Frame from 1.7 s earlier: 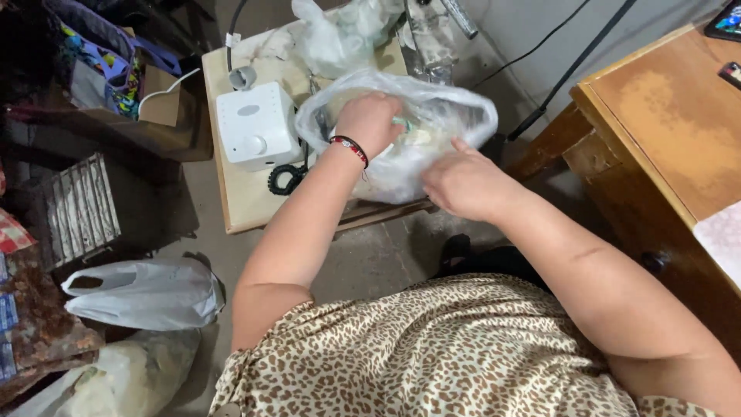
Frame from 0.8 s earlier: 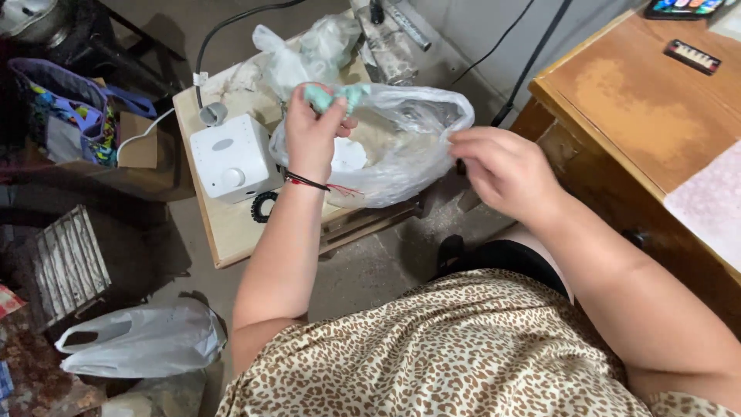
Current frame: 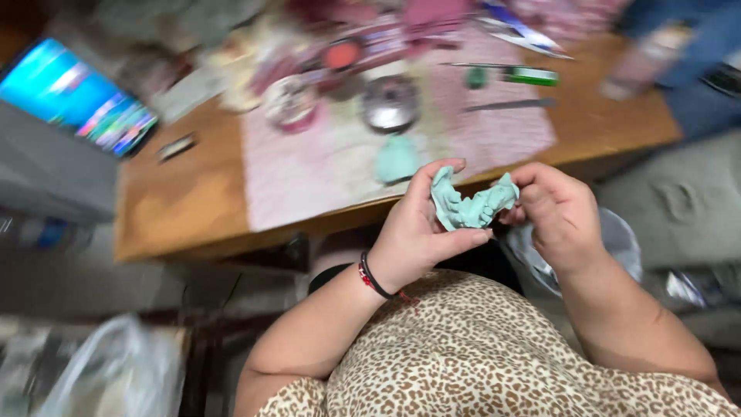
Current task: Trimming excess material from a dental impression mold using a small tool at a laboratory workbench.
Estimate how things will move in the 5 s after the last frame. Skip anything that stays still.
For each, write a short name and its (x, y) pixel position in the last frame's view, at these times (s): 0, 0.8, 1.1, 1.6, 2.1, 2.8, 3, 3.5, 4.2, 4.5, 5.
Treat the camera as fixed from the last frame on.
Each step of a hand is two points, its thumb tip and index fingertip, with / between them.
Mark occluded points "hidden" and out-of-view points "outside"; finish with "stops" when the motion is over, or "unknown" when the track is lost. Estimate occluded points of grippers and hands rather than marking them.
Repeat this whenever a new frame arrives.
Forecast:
mint green horseshoe-shaped dental mold: (472, 205) (679, 234) (684, 218) (487, 201) (408, 221) (477, 237) (557, 245) (719, 276) (698, 243) (696, 239) (681, 236)
metal cutting pliers: hidden hidden hidden hidden hidden outside outside outside (709, 252) (700, 253) (717, 245)
wooden tool drawer: hidden (514, 182) (514, 182) (548, 183) (506, 190) stops
left hand: (484, 239)/(463, 168) (699, 262)/(720, 200) (681, 246)/(711, 183) (506, 237)/(491, 156) (426, 247)/(400, 181) (485, 257)/(484, 205) (562, 274)/(576, 212) outside (717, 236)/(703, 221) (715, 233)/(704, 217) (694, 236)/(678, 232)
right hand: (528, 190)/(505, 187) (705, 231)/(698, 246) (694, 247)/(705, 239) (513, 219)/(497, 192) (564, 290)/(552, 284) outside outside outside (695, 303)/(693, 263) (687, 297)/(675, 269) (730, 294)/(710, 254)

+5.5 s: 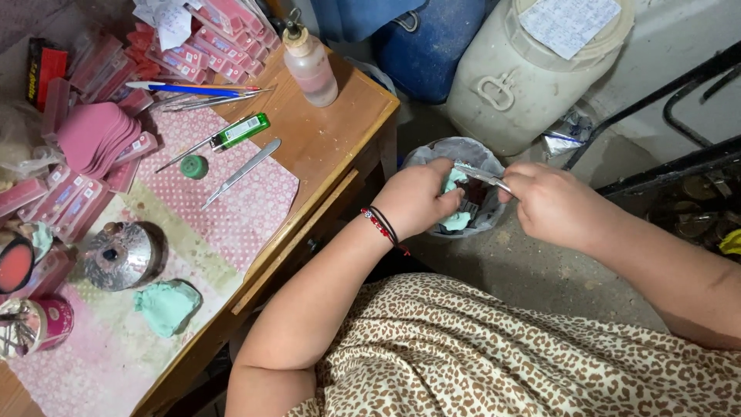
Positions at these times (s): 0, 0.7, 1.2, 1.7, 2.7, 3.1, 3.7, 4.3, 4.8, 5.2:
mint green horseshoe-shaped dental mold: (456, 197) (475, 161) (466, 174) (462, 176) (453, 181) (448, 186) (471, 156) (466, 150) (460, 154) (462, 163)
metal cutting pliers: (484, 177) (503, 185) (497, 191) (489, 186) (486, 185) (483, 175) (516, 177) (500, 193) (490, 186) (499, 185)
left hand: (460, 193)/(452, 169) (478, 167)/(459, 154) (470, 178)/(460, 159) (463, 176)/(455, 158) (456, 184)/(452, 165) (453, 195)/(449, 178) (474, 147)/(471, 137) (464, 148)/(457, 132) (456, 148)/(448, 135) (468, 162)/(462, 147)
right hand: (523, 204)/(510, 198) (491, 216)/(480, 177) (500, 209)/(481, 200) (492, 219)/(478, 192) (502, 216)/(474, 187) (525, 194)/(498, 186) (529, 219)/(493, 185) (504, 231)/(470, 190) (494, 216)/(472, 205) (512, 213)/(490, 207)

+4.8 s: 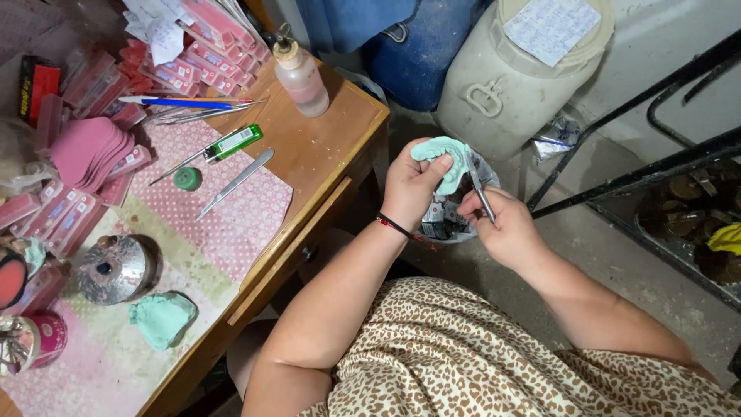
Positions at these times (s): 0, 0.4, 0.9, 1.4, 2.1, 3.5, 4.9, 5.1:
mint green horseshoe-shaped dental mold: (448, 159) (450, 168) (446, 177) (448, 167) (428, 159) (482, 192) (444, 179) (463, 195)
metal cutting pliers: (478, 189) (487, 188) (482, 184) (483, 189) (463, 185) (521, 136) (486, 159) (497, 160)
left hand: (444, 154)/(436, 141) (456, 167)/(450, 152) (457, 182)/(456, 170) (452, 166)/(447, 151) (429, 155)/(420, 149) (470, 173)/(481, 161) (437, 175)/(447, 146) (460, 189)/(473, 159)
right hand: (483, 219)/(462, 208) (501, 215)/(479, 210) (503, 215)/(482, 208) (493, 222)/(467, 200) (468, 217)/(446, 206) (489, 166)/(479, 144) (518, 187)/(503, 160) (524, 174)/(507, 144)

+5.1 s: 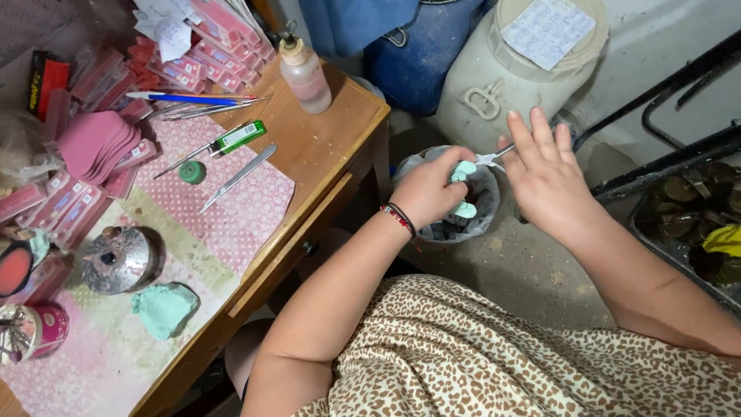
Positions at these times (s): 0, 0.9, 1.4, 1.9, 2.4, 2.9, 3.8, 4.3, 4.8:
mint green horseshoe-shaped dental mold: (463, 188) (475, 155) (474, 167) (494, 139) (194, 415) outside outside stops
translucent white plastic bag: hidden hidden hidden outside outside outside outside outside (405, 236)
left hand: (460, 185)/(472, 156) (478, 176)/(463, 128) (486, 195)/(467, 128) (350, 249)/(348, 248) outside outside outside outside (391, 332)/(353, 257)

